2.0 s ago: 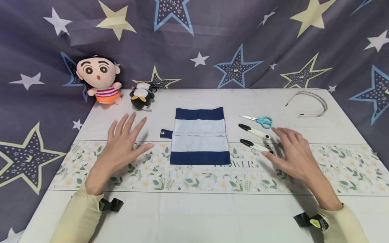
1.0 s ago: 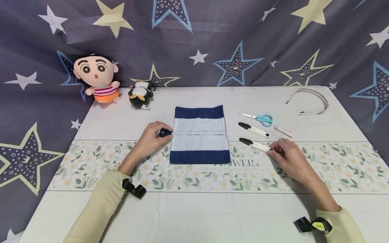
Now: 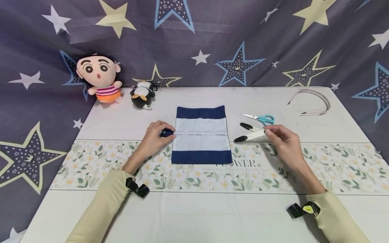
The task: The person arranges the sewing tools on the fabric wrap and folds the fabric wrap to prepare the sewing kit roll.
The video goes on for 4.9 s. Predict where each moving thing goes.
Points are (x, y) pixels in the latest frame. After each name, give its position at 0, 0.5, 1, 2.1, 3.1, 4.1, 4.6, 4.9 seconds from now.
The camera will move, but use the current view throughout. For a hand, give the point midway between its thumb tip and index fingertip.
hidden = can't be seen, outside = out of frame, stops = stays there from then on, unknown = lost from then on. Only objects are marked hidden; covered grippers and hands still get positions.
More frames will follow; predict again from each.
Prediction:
white thread snips with black cap: (250, 136) (237, 127) (224, 123) (207, 120) (200, 126) (198, 134) stops
right hand: (261, 130) (246, 119) (231, 113) (209, 108) (199, 112) (193, 120) stops

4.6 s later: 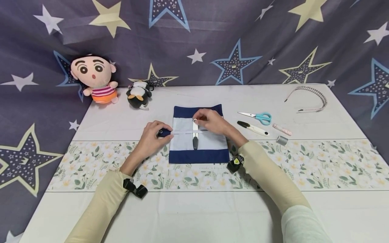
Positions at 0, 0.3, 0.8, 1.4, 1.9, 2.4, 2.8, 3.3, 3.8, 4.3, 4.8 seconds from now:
white thread snips with black cap: (253, 128) (253, 128) (253, 128) (253, 128) (253, 128) (254, 127) (255, 127) (254, 124) (253, 121) (251, 119) (238, 114)
right hand: (190, 121) (191, 121) (203, 118) (242, 120) (259, 129) (261, 134) (262, 132) (262, 123) (260, 117) (258, 111) (246, 106)

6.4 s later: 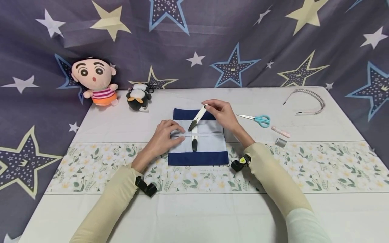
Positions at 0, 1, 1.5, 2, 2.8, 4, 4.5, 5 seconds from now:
white thread snips with black cap: (198, 117) (192, 119) (190, 121) (188, 125) (188, 130) (187, 136) stops
right hand: (201, 105) (191, 106) (188, 107) (186, 112) (185, 117) (183, 123) (182, 125) (194, 117)

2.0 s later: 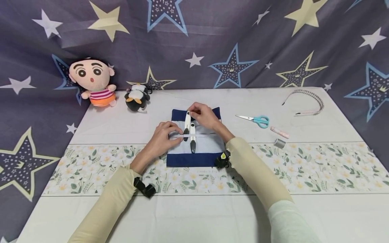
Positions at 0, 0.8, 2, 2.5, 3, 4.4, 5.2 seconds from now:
white thread snips with black cap: (187, 126) (187, 130) (186, 137) stops
right hand: (185, 112) (183, 117) (182, 124) (181, 126) (192, 118) (261, 118) (262, 118)

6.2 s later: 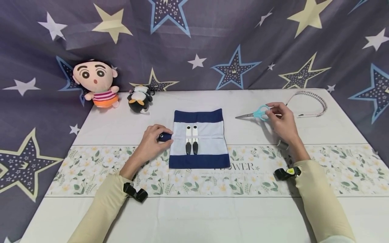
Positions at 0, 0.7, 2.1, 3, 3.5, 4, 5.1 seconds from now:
scissors with turquoise handles: (255, 115) (242, 115) (215, 123) (208, 128) (206, 131) (205, 133) (205, 135)
right hand: (262, 108) (250, 106) (218, 109) (205, 114) (201, 116) (199, 120) (199, 123)

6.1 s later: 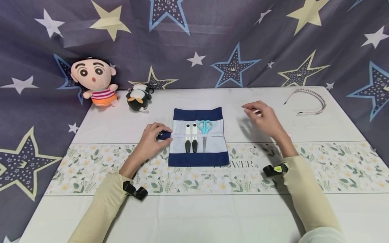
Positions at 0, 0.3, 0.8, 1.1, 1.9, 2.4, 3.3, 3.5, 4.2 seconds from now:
small pink seam ripper: (282, 132) (282, 132) (282, 132) (282, 132) (281, 131) (279, 127) (259, 123) (253, 121) (227, 117)
right hand: (240, 109) (264, 114) (281, 126) (283, 132) (285, 132) (282, 126) (262, 120) (256, 118) (229, 113)

